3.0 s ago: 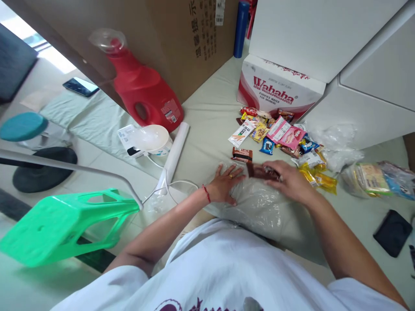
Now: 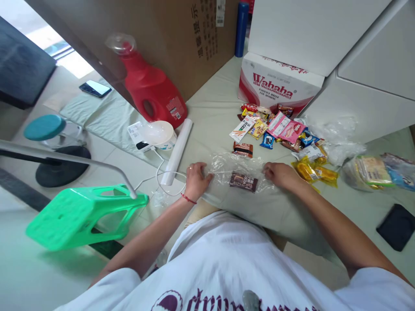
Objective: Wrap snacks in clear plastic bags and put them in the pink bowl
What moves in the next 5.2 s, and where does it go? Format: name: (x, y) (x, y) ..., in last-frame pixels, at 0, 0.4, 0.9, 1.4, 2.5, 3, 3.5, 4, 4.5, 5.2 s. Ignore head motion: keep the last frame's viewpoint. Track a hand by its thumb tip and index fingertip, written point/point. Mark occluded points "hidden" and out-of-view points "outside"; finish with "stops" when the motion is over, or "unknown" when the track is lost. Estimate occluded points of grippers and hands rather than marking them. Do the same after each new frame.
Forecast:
dark brown snack packet: (244, 181) (244, 181) (245, 183) (236, 182) (249, 186) (247, 183) (245, 186) (244, 185) (271, 190) (397, 179)
clear plastic sheet: (236, 175) (238, 166) (231, 173) (229, 184) (257, 189) (252, 189) (249, 196) (249, 195) (277, 197) (402, 178)
left hand: (209, 173)/(206, 168) (231, 183)/(237, 180) (235, 182)/(238, 181) (210, 157)/(206, 153) (247, 186)/(239, 171) (245, 184)/(242, 174) (244, 191)/(241, 182) (243, 188)/(246, 179) (254, 196)/(254, 179) (262, 185)/(262, 180)
right hand: (265, 171)/(266, 173) (249, 163)/(251, 156) (249, 178)/(245, 180) (244, 194)/(240, 196) (267, 186)/(267, 181) (253, 189)/(249, 191) (253, 193)/(247, 191) (252, 193)/(251, 184) (265, 190)/(265, 179) (387, 186)/(405, 179)

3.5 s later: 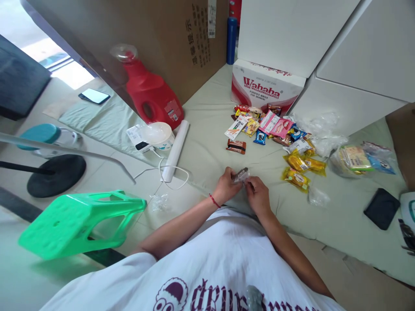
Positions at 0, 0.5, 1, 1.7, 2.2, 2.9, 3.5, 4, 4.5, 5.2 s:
dark brown snack packet: (240, 175) (239, 174) (261, 175) (368, 160) (350, 152) (361, 150) (386, 145) (391, 121) (391, 117) (391, 117)
clear plastic sheet: (242, 176) (242, 176) (264, 174) (369, 159) (351, 151) (361, 149) (386, 145) (391, 121) (391, 117) (391, 117)
plastic-wrapped bowl of yellow snacks: (351, 161) (351, 161) (351, 161) (351, 161) (353, 156) (356, 150) (373, 140) (375, 127) stops
clear bag with blue snack packet: (380, 159) (380, 159) (380, 159) (380, 159) (380, 159) (383, 152) (398, 140) (403, 117) hidden hidden
clear plastic sheet: hidden hidden hidden hidden hidden hidden hidden hidden (336, 165) (239, 165)
left hand: (240, 183)/(237, 175) (239, 180)/(241, 172) (248, 183)/(249, 170) (256, 175)/(257, 171) (245, 181)/(248, 181) (245, 183)/(249, 185) (245, 183)/(250, 185) (246, 180)/(252, 181) (246, 180)/(251, 180) (247, 169)/(243, 175)
right hand: (248, 183)/(243, 183) (248, 183)/(246, 176) (259, 179)/(259, 171) (365, 167)/(379, 160) (356, 154)/(357, 156) (360, 160)/(356, 159) (381, 158)/(378, 154) (385, 131)/(387, 127) (334, 164)/(334, 162) (246, 175)/(247, 169)

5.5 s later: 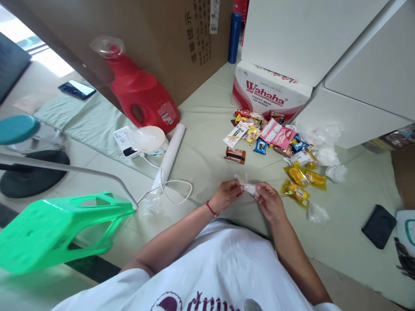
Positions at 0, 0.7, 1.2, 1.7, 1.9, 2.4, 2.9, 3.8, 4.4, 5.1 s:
clear plastic sheet: (248, 187) (248, 186) (256, 192) (255, 189) (247, 187) (267, 194) (266, 188) (241, 192) (256, 193) (249, 195)
left hand: (247, 187)/(241, 192) (243, 178)/(238, 175) (256, 180)/(252, 180) (234, 173)/(223, 174) (214, 169)/(210, 167) (276, 182)/(268, 189) (247, 178)/(242, 181) (229, 193)/(230, 182) (240, 181)/(232, 185) unknown
right hand: (257, 186)/(256, 187) (263, 181)/(261, 187) (268, 187)/(266, 190) unknown

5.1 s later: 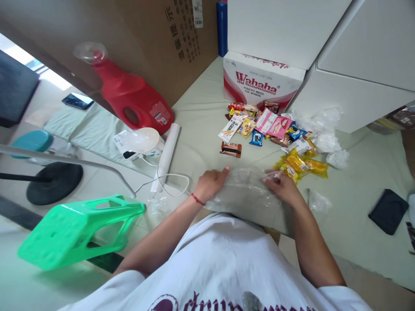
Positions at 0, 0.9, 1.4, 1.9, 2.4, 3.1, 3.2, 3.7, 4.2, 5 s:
clear plastic sheet: (246, 188) (248, 188) (250, 188) (246, 181) (254, 183) (247, 184) (245, 185) (251, 185) (250, 182) (247, 187)
right hand: (265, 179)/(266, 176) (261, 168)/(262, 165) (257, 146)/(256, 146) (243, 199)/(233, 195) unknown

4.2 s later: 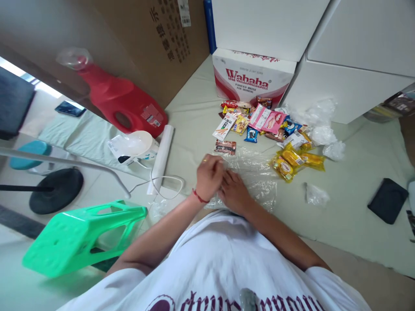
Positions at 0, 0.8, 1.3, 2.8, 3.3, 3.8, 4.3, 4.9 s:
clear plastic sheet: (246, 180) (244, 184) (242, 180) (239, 188) (239, 187) (237, 180) (234, 171) (234, 171)
pink snack packet: (267, 120) (267, 120) (259, 118) (243, 175) (247, 170) (239, 177) stops
left hand: (215, 158)/(220, 158) (233, 169)/(234, 157) (232, 169)/(233, 157) (228, 167)/(231, 157) (226, 167)/(231, 155) (217, 182)/(223, 174) (209, 189)/(212, 191) (201, 167)/(206, 162)
right hand: (218, 192)/(217, 178) (288, 138)/(286, 131) (263, 112)/(263, 112) (249, 183)/(240, 165) (247, 182)/(244, 161) (249, 213)/(245, 194) (258, 181)/(260, 188) (245, 153)/(246, 146)

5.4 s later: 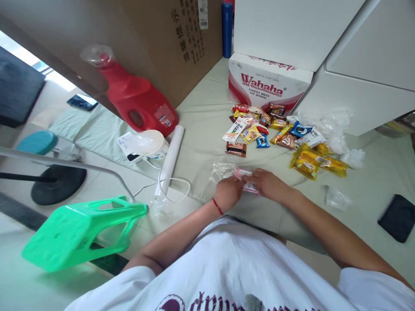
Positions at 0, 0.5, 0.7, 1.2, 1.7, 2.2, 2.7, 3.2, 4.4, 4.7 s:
clear plastic sheet: (236, 179) (237, 182) (245, 185) (259, 185) (258, 187) (261, 185) (320, 183) (361, 181) (366, 185) (366, 185)
pink snack packet: (247, 181) (244, 182) (245, 182) (253, 182) (252, 185) (258, 182) (315, 181) (360, 181) (366, 185) (366, 185)
clear plastic sheet: (337, 199) (337, 199) (337, 199) (337, 199) (337, 199) (337, 199) (337, 199) (337, 199) (260, 189) (260, 192)
right hand: (252, 182)/(242, 179) (248, 199)/(238, 188) (249, 200)/(238, 189) (251, 203)/(243, 196) (269, 185)/(268, 185) (265, 186)/(259, 186) unknown

